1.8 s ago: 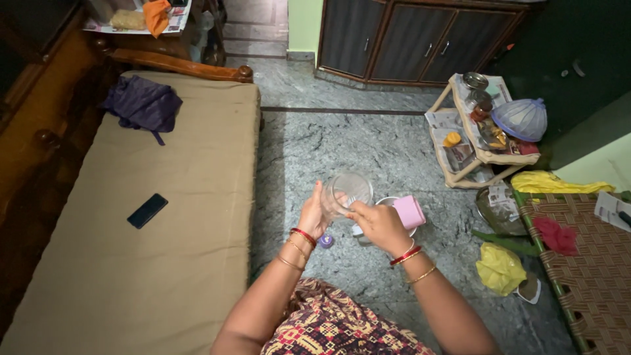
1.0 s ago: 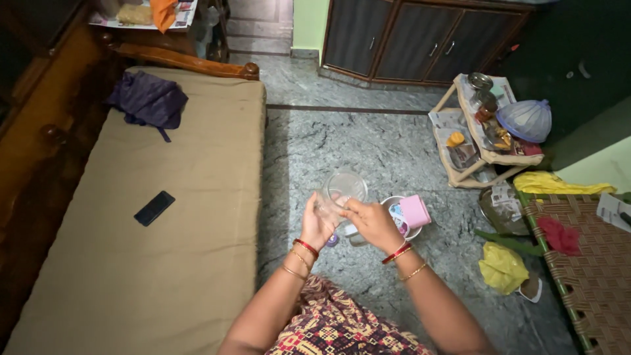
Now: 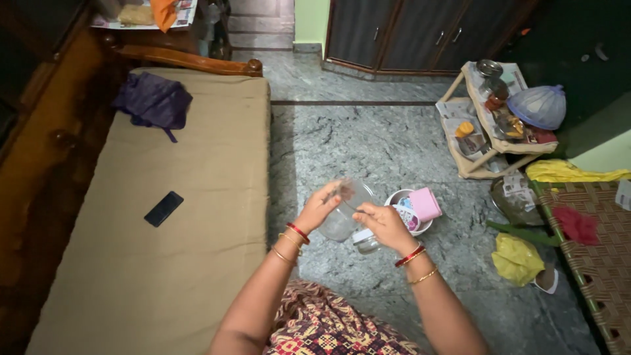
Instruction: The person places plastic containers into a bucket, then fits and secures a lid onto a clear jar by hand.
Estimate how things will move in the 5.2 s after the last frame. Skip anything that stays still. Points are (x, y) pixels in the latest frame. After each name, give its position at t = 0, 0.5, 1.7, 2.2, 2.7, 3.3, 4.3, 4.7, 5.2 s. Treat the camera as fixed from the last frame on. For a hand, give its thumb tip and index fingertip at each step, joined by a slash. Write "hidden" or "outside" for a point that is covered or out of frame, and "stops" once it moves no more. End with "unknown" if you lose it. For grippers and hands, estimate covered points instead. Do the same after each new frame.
large clear plastic jar: (344, 212) (346, 221) (358, 204) (362, 210) (374, 206) (360, 233) (339, 248) (336, 248) (331, 250)
small clear jar with white-rimmed lid: (367, 242) (383, 246) (387, 229) (398, 234) (404, 228) (398, 237) (346, 186) (342, 189) (342, 197)
left hand: (342, 198)/(350, 182) (344, 236)/(345, 199) (361, 213)/(355, 177) (372, 228)/(356, 185) (387, 224)/(369, 173) (382, 237)/(364, 221) (359, 210)/(333, 165) (359, 212)/(336, 169) (358, 225)/(335, 177)
right hand: (356, 218)/(356, 217) (367, 220)/(366, 224) (372, 207)/(375, 214) (374, 211)/(375, 214) (384, 209)/(391, 213) (380, 221)/(376, 214) (364, 196)/(364, 183) (359, 200)/(357, 186) (357, 200)/(350, 201)

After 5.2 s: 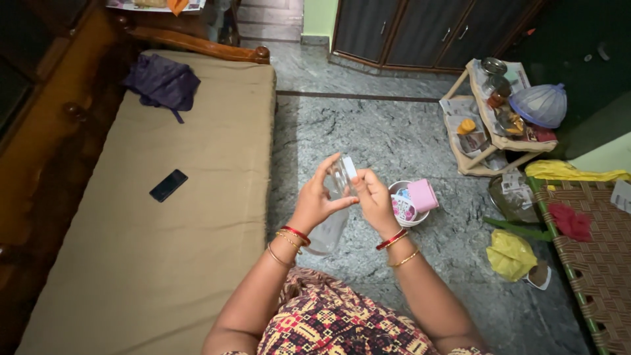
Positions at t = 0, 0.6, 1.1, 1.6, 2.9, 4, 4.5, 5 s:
large clear plastic jar: (327, 227) (327, 213) (328, 227) (339, 213) (335, 235) (330, 235) (331, 223) (344, 192)
small clear jar with white-rimmed lid: (341, 176) (341, 183) (340, 176) (346, 185) (345, 191) (335, 185) (343, 182) (315, 144)
left hand: (355, 204)/(335, 155) (352, 202)/(339, 161) (352, 200)/(334, 154) (355, 198)/(347, 168) (352, 212)/(344, 173) (342, 202)/(335, 166) (352, 203)/(337, 163) (323, 148)/(305, 135)
right hand: (356, 179)/(349, 180) (356, 174)/(347, 183) (355, 175)/(347, 179) (360, 171)/(348, 174) (352, 180)/(353, 175) (343, 190)/(340, 193) (361, 171)/(351, 176) (331, 217)/(364, 170)

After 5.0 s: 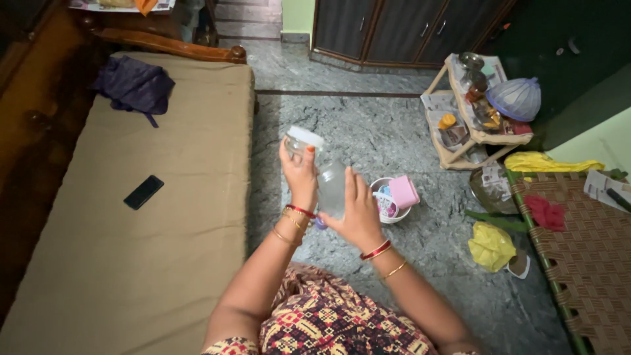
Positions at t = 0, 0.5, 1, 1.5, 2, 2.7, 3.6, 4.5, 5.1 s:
large clear plastic jar: (332, 191) (347, 189) (357, 193) (366, 204) (361, 206) (362, 188) (377, 196) (356, 174) (330, 182)
small clear jar with white-rimmed lid: (302, 145) (313, 140) (340, 149) (331, 155) (341, 151) (315, 157) (329, 179) (274, 171) (289, 178)
left hand: (310, 148)/(291, 136) (317, 148)/(304, 129) (356, 158)/(325, 130) (337, 168)/(315, 139) (357, 160)/(327, 134) (314, 157)/(311, 154) (322, 177)/(329, 177) (257, 176)/(280, 164) (267, 185)/(303, 164)
right hand: (321, 217)/(351, 168) (354, 209)/(355, 173) (340, 217)/(380, 171) (375, 205)/(358, 179) (345, 217)/(370, 171) (398, 180)/(381, 174) (411, 181)/(395, 174) (365, 181)/(389, 158) (347, 172)/(353, 163)

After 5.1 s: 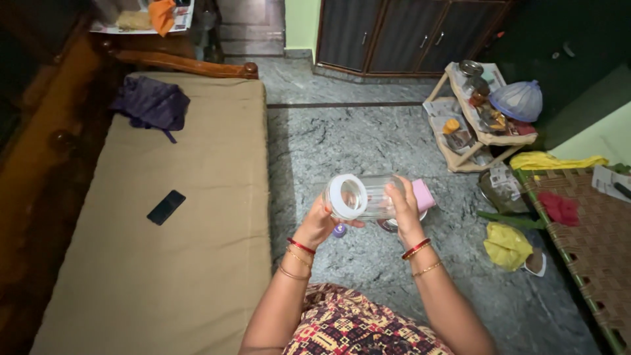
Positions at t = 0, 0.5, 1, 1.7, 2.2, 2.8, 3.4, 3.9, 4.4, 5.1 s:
large clear plastic jar: (373, 197) (370, 194) (359, 187) (354, 197) (359, 192) (357, 198) (363, 196) (365, 197) (369, 194) (399, 176)
small clear jar with white-rimmed lid: (344, 197) (339, 195) (324, 188) (341, 189) (354, 201) (349, 194) (342, 195) (346, 199) (335, 200) (329, 209)
left hand: (328, 207)/(353, 182) (325, 205)/(344, 179) (309, 195)/(330, 179) (342, 204)/(336, 183) (333, 199)/(335, 185) (354, 211)/(337, 181) (338, 202)/(338, 189) (336, 203)/(340, 189) (314, 204)/(341, 186) (308, 196)/(335, 186)
right hand: (391, 187)/(393, 177) (374, 193)/(386, 168) (378, 180)/(395, 161) (352, 182)/(346, 187) (378, 179)/(373, 187) (359, 187)/(349, 192) (334, 226)/(350, 189) (349, 188)/(355, 162) (371, 201)/(377, 169) (415, 178)/(426, 166)

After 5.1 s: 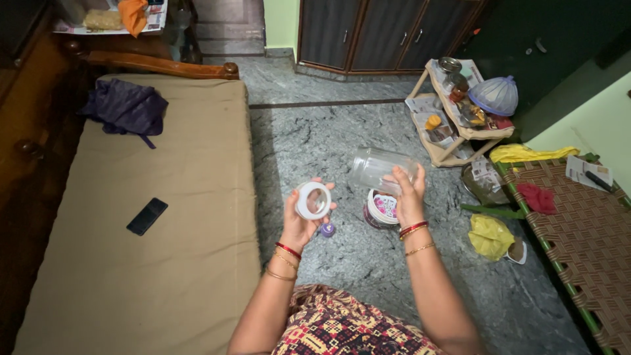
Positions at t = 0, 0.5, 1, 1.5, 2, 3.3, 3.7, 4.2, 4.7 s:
large clear plastic jar: (383, 169) (358, 177) (351, 179) (317, 168) (308, 171) (311, 175) (312, 174) (347, 181) (344, 178)
small clear jar with white-rimmed lid: (314, 201) (328, 210) (329, 214) (305, 196) (310, 194) (309, 200) (304, 200) (327, 204) (333, 207)
left hand: (292, 188)/(320, 178) (319, 202)/(341, 187) (315, 205)/(345, 187) (285, 189)/(310, 167) (286, 191)/(307, 173) (289, 193)/(307, 177) (282, 193)/(304, 177) (307, 190)/(334, 180) (320, 191)/(341, 181)
right hand: (397, 170)/(409, 160) (370, 176)/(379, 154) (361, 171)/(366, 153) (349, 185)/(356, 173) (306, 212)/(309, 209) (314, 225)/(312, 212) (325, 221)/(324, 204) (342, 196)/(345, 186) (346, 199)/(349, 196)

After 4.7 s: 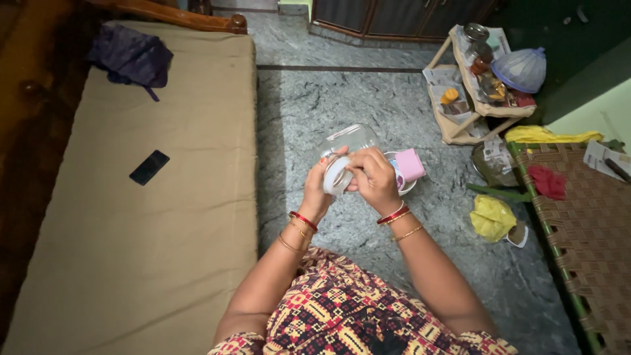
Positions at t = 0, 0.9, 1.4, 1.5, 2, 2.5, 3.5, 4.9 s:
large clear plastic jar: (349, 145) (356, 157) (360, 152) (354, 147) (324, 139) (327, 142) (326, 142) (322, 139)
small clear jar with white-rimmed lid: (336, 175) (338, 181) (340, 173) (335, 170) (320, 168) (332, 170) (328, 170) (327, 170)
left hand: (323, 158)/(346, 148) (332, 162)/(352, 166) (326, 153)/(353, 159) (318, 153)/(347, 153) (297, 158)/(322, 141) (304, 161)/(324, 146) (322, 165)/(320, 146) (320, 163)/(318, 146)
right hand: (349, 167)/(354, 164) (350, 179)/(337, 158) (347, 167)/(342, 150) (346, 165)/(346, 150) (336, 167)/(340, 166) (348, 153)/(340, 153) (344, 154)/(338, 155) (331, 168)/(333, 152)

